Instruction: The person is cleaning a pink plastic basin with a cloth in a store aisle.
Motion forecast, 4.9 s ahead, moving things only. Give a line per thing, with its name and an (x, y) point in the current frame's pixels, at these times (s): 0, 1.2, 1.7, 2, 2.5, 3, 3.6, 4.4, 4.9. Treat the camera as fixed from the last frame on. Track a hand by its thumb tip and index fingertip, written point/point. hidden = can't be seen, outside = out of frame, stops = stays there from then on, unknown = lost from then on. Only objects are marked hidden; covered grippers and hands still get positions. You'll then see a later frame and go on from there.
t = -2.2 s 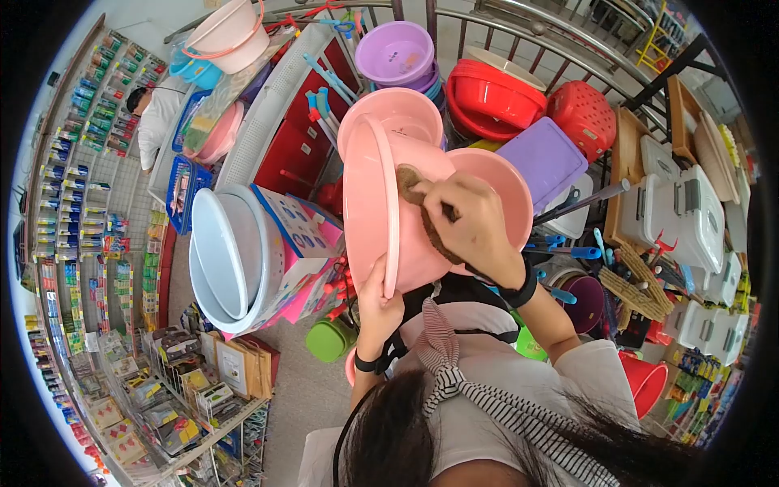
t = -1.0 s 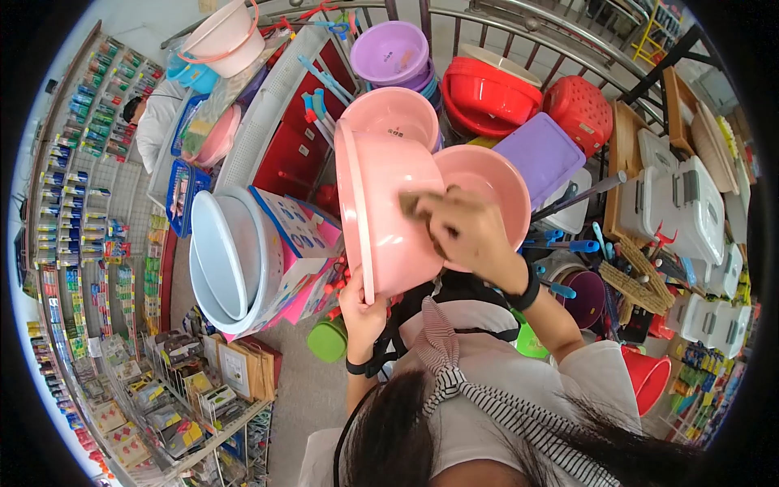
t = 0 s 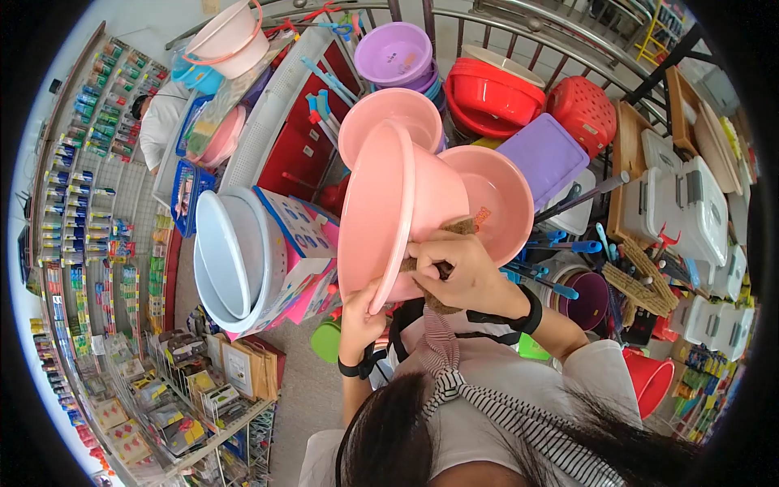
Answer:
pink plastic basin: (396, 213) (395, 205) (403, 211) (398, 208) (411, 212) (397, 212) (403, 215) (415, 223) (415, 225)
brown cloth: (441, 250) (412, 208) (440, 206) (439, 193) (439, 190) (425, 182) (449, 160) (441, 177) (441, 192)
left hand: (376, 301)/(389, 268) (386, 284)/(385, 244) (384, 290)/(390, 251) (380, 289)/(392, 249) (379, 291)/(388, 253) (373, 295)/(385, 257) (366, 298)/(384, 275) (402, 245)/(397, 235) (384, 251)/(387, 239)
right hand: (426, 270)/(443, 270) (427, 222)/(425, 224) (440, 201)/(439, 196) (424, 235)/(433, 237) (426, 233)/(416, 230) (432, 195)/(436, 198) (456, 156)/(455, 155) (429, 195)/(427, 181) (413, 232)/(409, 221)

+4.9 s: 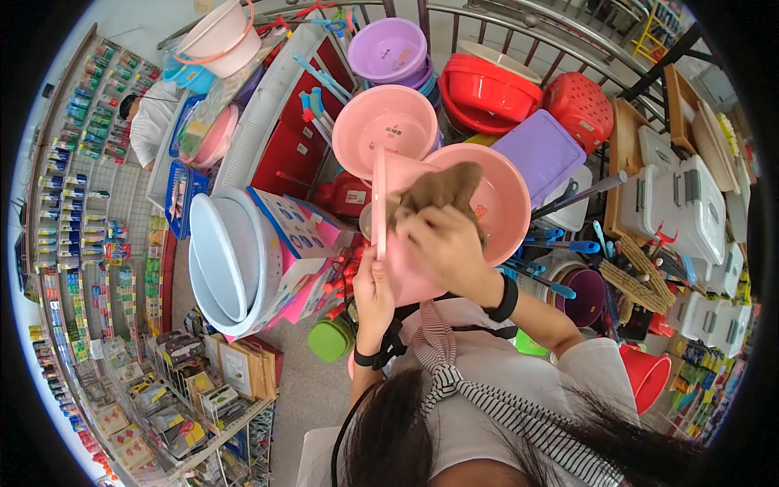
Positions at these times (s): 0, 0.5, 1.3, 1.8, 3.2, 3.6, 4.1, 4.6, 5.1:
pink plastic basin: (411, 229) (415, 240) (417, 247) (416, 246) (419, 245) (414, 243) (410, 244) (409, 240) (405, 238)
brown cloth: (438, 195) (438, 191) (424, 186) (432, 195) (430, 177) (426, 183) (414, 177) (429, 184) (423, 157)
left hand: (380, 256)/(383, 242) (374, 257)/(382, 251) (376, 265)/(384, 263) (375, 271)/(384, 271) (379, 274)/(385, 279) (369, 270)/(379, 278) (367, 270)/(377, 277) (376, 288)/(382, 294) (383, 282)/(387, 276)
right hand: (410, 236)/(405, 225) (411, 240)/(406, 237) (408, 200)/(405, 197) (412, 226)/(415, 227) (417, 201)/(419, 204) (409, 244)/(402, 240) (402, 204)/(400, 202) (399, 164)/(395, 153) (406, 185)/(404, 174)

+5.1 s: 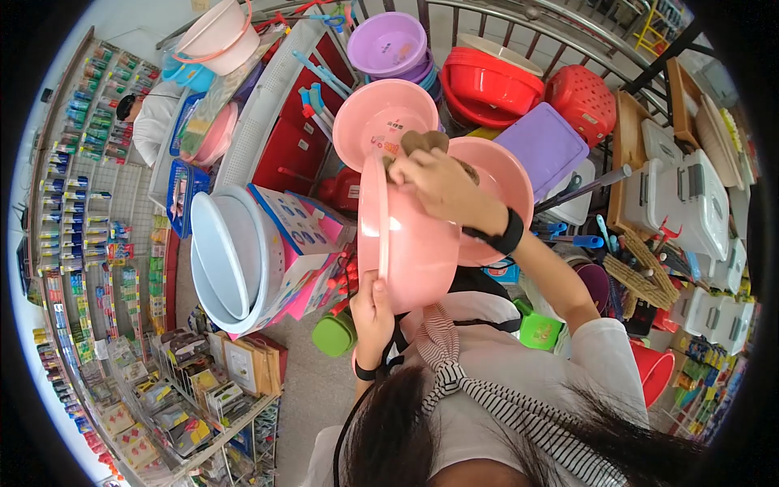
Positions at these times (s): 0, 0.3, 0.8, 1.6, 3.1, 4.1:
pink plastic basin: (407, 234) (403, 238) (393, 238) (378, 229) (381, 212) (393, 198)
brown cloth: (424, 151) (413, 181) (411, 187) (393, 211) (456, 219) (425, 228)
left hand: (384, 278)/(389, 272) (358, 266)/(371, 275) (358, 263)/(368, 263) (365, 265)/(364, 271) (401, 290)/(385, 290) (413, 273)/(399, 224)
right hand: (407, 180)/(405, 169) (408, 237)/(393, 230) (407, 224)/(395, 218) (397, 233)/(381, 203) (433, 181)/(453, 167) (402, 238)/(412, 218)

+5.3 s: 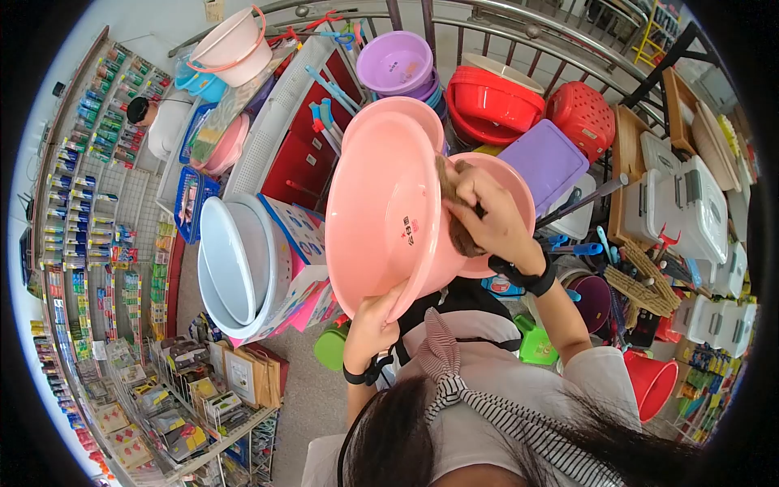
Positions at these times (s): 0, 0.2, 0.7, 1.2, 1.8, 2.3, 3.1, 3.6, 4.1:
pink plastic basin: (392, 217) (396, 221) (403, 216) (405, 211) (407, 203) (386, 205) (370, 208) (380, 191) (411, 204)
brown cloth: (458, 213) (449, 216) (482, 231) (487, 225) (460, 233) (434, 222) (415, 220) (442, 185) (444, 196)
left hand: (387, 316)/(409, 275) (382, 312)/(403, 271) (392, 315)/(418, 278) (402, 306)/(426, 271) (402, 256)/(387, 226) (388, 250)/(377, 226) (380, 253)/(363, 237) (385, 273)/(374, 265) (409, 287)/(394, 261)
right hand: (453, 201)/(468, 198) (440, 228)/(450, 221) (467, 205)/(494, 200) (475, 180)/(493, 166) (413, 267)/(428, 258) (418, 247)/(416, 226) (411, 258)/(394, 240) (440, 172)/(418, 146) (435, 172)/(416, 151)

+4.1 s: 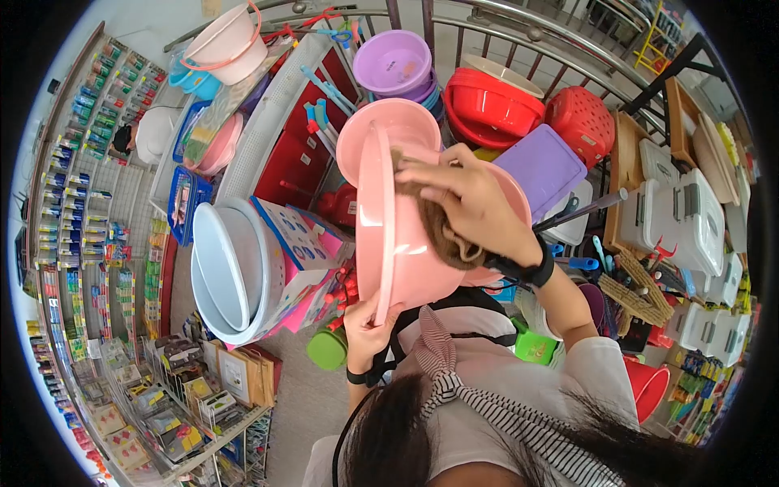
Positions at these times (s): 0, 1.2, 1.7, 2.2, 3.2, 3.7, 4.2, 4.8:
pink plastic basin: (407, 219) (388, 208) (392, 226) (373, 211) (370, 229) (386, 229) (379, 225) (390, 226)
brown cloth: (441, 219) (454, 242) (448, 263) (415, 228) (476, 193) (438, 224) (415, 238) (433, 249)
left hand: (403, 303)/(388, 277) (413, 307)/(413, 271) (388, 263)/(369, 230) (386, 276)/(362, 245) (338, 307)/(330, 282) (363, 306)/(355, 286) (384, 297)/(366, 267) (393, 302)/(384, 271)
right hand: (432, 192)/(413, 172) (429, 215)/(467, 207) (414, 312)/(414, 307) (414, 238)/(409, 228) (485, 154)/(495, 139) (434, 222)/(414, 205) (400, 211)/(390, 198) (416, 231)/(416, 216)

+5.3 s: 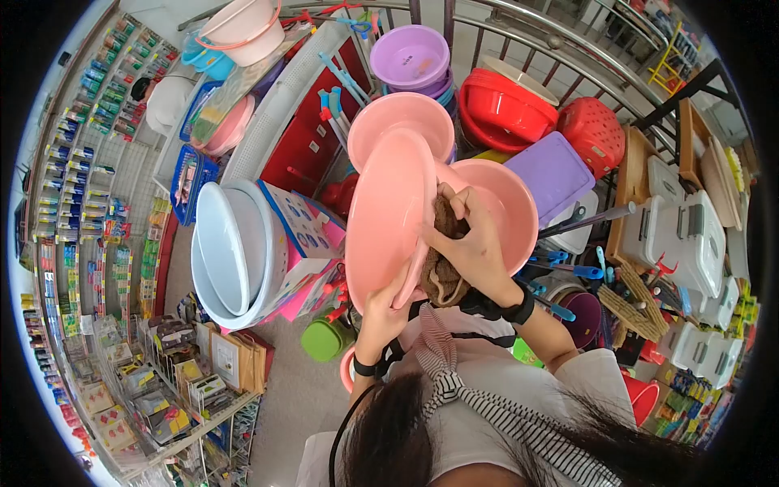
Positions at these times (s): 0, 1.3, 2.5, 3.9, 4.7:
brown cloth: (446, 250) (434, 262) (426, 247) (440, 224) (426, 235)
left hand: (409, 294)/(410, 253) (390, 259)/(374, 232) (423, 285)/(422, 248) (393, 300)/(384, 246) (406, 282)/(386, 260)
right hand: (424, 222)/(460, 217) (432, 272)/(422, 252) (434, 271)/(418, 257) (432, 248)/(421, 234) (415, 232)/(416, 209)

